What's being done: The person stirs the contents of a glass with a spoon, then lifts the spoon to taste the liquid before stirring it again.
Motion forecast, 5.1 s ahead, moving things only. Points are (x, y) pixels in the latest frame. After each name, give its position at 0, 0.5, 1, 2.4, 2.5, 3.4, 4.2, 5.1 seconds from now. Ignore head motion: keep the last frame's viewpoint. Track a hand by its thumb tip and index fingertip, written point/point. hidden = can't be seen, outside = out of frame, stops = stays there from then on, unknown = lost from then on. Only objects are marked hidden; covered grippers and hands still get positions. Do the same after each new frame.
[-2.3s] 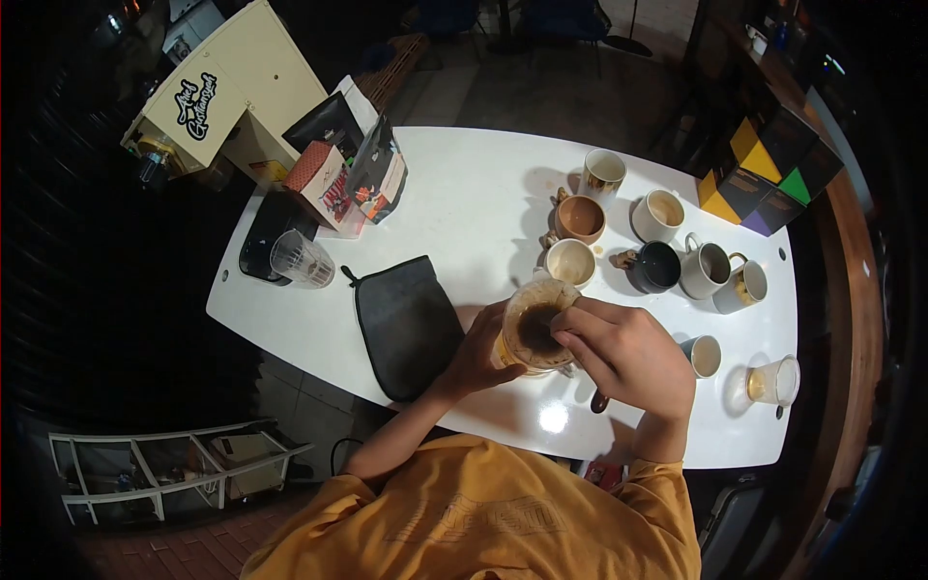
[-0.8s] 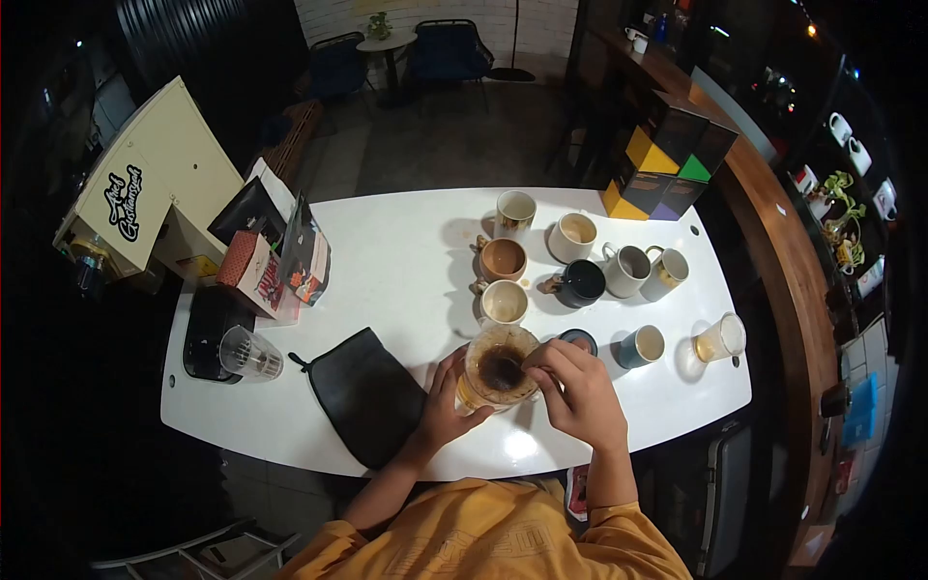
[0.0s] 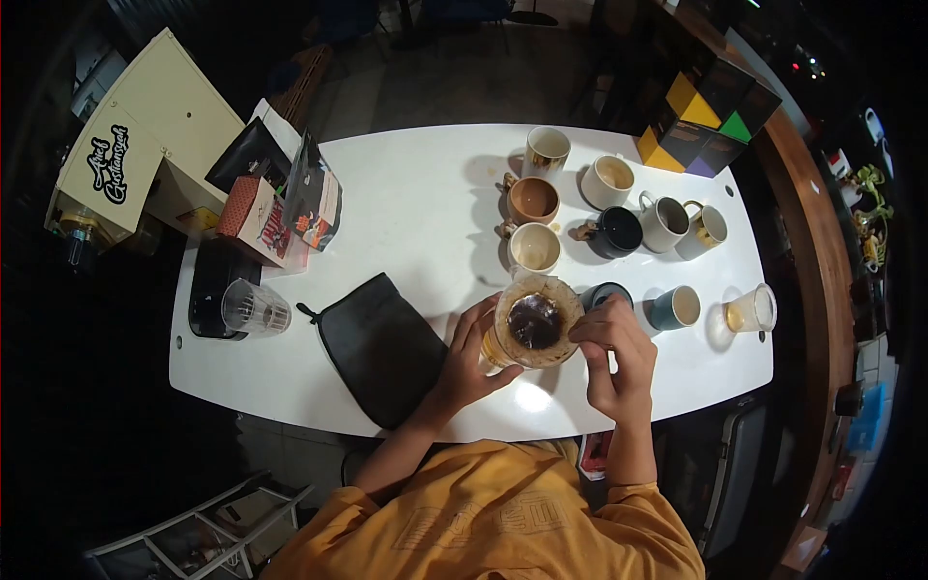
small metal spoon: (561, 338) (556, 314) (561, 320) (554, 313) (553, 320) (563, 313) (555, 293) (540, 319)
right hand: (573, 344)/(579, 337) (573, 320)/(571, 308) (596, 323)/(582, 309) (578, 317)/(575, 308) (574, 321)/(572, 314) (581, 313)/(581, 305) (589, 305)/(592, 293) (558, 321)/(557, 311)

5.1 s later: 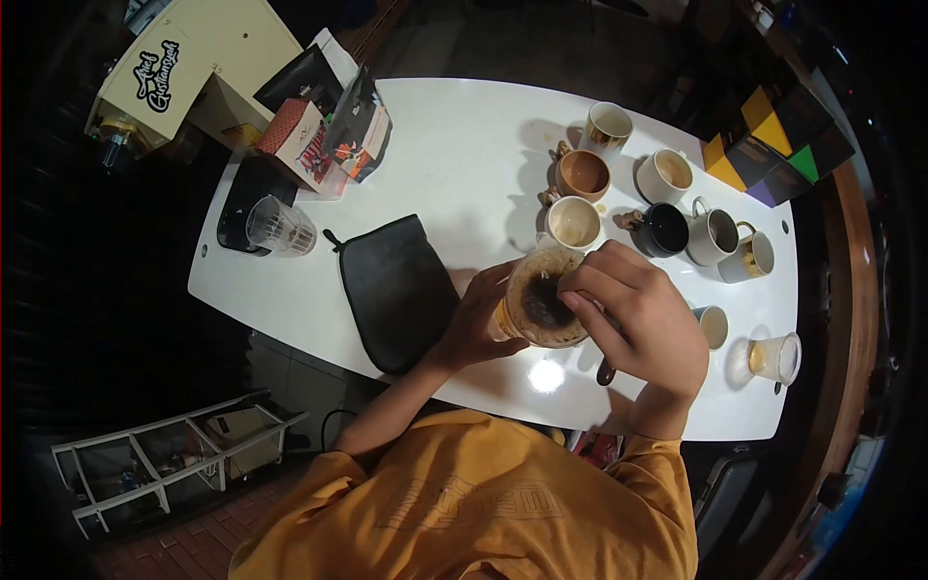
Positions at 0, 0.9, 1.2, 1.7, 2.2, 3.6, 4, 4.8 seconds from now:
small metal spoon: (555, 293) (572, 290) (579, 290) (572, 308) (564, 297) (570, 296) (571, 324) (551, 296)
right hand: (574, 300)/(576, 290) (593, 295)/(596, 287) (600, 295)/(603, 284) (593, 315)/(598, 306) (584, 304)/(587, 296) (590, 301)/(593, 290) (589, 330)/(594, 318) (573, 316)/(581, 305)

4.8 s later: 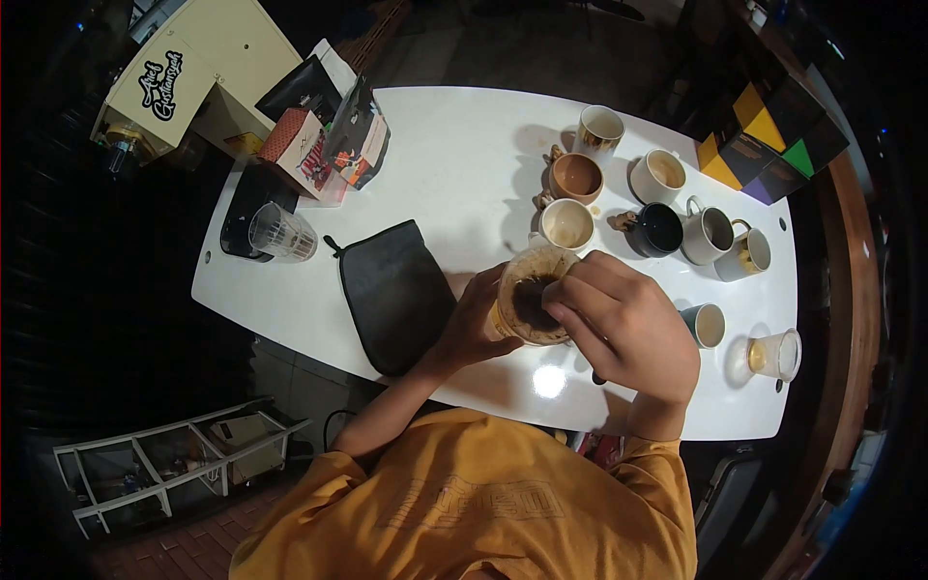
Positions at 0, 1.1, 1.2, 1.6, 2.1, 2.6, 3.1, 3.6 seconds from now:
small metal spoon: (538, 291) (534, 291) (538, 300) (537, 304) (553, 288) (546, 301) (565, 288) (556, 295)
right hand: (559, 311)/(567, 300) (556, 305)/(561, 297) (555, 314)/(561, 305) (555, 316)/(559, 305) (568, 293)/(576, 285) (564, 306)/(570, 297) (581, 291)/(584, 282) (572, 303)/(578, 294)

